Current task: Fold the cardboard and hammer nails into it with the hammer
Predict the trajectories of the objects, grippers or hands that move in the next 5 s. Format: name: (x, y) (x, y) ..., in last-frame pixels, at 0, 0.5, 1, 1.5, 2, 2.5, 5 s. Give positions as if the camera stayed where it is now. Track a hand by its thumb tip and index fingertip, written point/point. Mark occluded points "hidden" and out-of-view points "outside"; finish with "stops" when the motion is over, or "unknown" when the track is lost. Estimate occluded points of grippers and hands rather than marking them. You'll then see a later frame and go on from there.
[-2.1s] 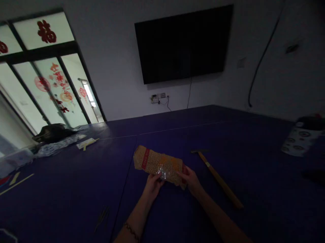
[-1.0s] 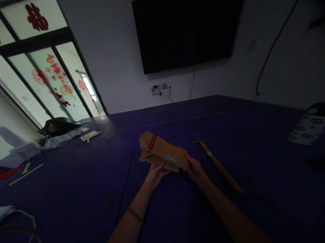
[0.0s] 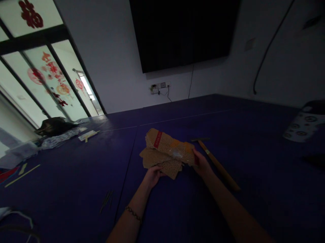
brown cardboard with red stripes: (168, 151) (166, 152) (165, 154) (165, 155) (166, 151) (164, 158) (167, 160)
left hand: (162, 168)/(163, 160) (161, 163)/(157, 155) (156, 158)/(156, 155) (155, 157)/(157, 156) (149, 156)/(158, 153) (154, 158)/(158, 155) (145, 158)/(158, 155)
right hand: (191, 150)/(189, 148) (189, 151)/(188, 150) (185, 154)/(184, 152) (183, 154)/(182, 153) (186, 152)/(185, 152) (182, 155)/(181, 153) (182, 156)/(182, 151)

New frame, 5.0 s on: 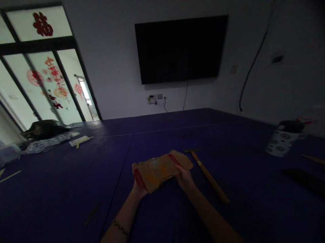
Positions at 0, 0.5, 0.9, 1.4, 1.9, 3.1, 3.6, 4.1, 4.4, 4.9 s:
brown cardboard with red stripes: (160, 169) (165, 166) (160, 169) (155, 170) (160, 181) (157, 182) (160, 184) (156, 182) stops
left hand: (139, 166)/(152, 164) (151, 171)/(148, 165) (146, 171)/(143, 168) (144, 173)/(140, 169) (154, 183)/(145, 170) (163, 192)/(166, 185) (163, 193)/(165, 181) (104, 213)/(106, 215) (97, 217)/(97, 224) (110, 215)/(111, 219)

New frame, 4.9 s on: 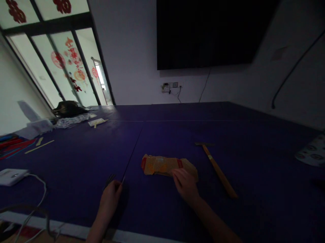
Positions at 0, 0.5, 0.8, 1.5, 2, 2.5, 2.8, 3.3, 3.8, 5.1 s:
wooden-handled hammer: (218, 169) (218, 169) (218, 169) (218, 169) (218, 169) (218, 169) (218, 169) (217, 168) (217, 164) (192, 184)
thin metal nail: (123, 180) (156, 191) (161, 183) (178, 160) (181, 165) (181, 164) stops
left hand: (122, 185)/(123, 188) (155, 195)/(157, 198) (159, 188)/(161, 185) (177, 161)/(177, 161) (180, 166)/(182, 166) stops
right hand: (173, 176)/(168, 173) (165, 189)/(157, 186) (167, 184)/(160, 183) (183, 165)/(179, 162) (183, 170)/(179, 164) (184, 170)/(180, 164) (183, 170)/(180, 165) (211, 167)/(219, 165) (215, 161)/(217, 165) (189, 198)/(193, 209)

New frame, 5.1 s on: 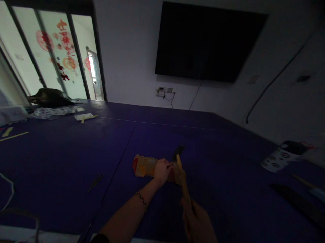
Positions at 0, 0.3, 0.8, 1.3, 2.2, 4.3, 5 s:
wooden-handled hammer: (184, 185) (186, 183) (185, 182) (182, 187) (181, 188) hidden (187, 196)

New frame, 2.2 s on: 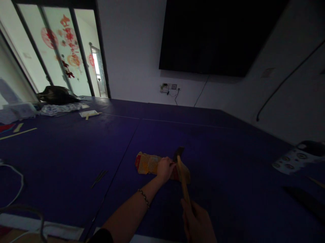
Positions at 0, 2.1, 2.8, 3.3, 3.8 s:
wooden-handled hammer: (184, 187) hidden (189, 195) stops
left hand: (175, 165)/(175, 166) (174, 165)/(175, 166) (174, 166)/(174, 162) (152, 173)/(153, 165) (92, 186)/(93, 182)

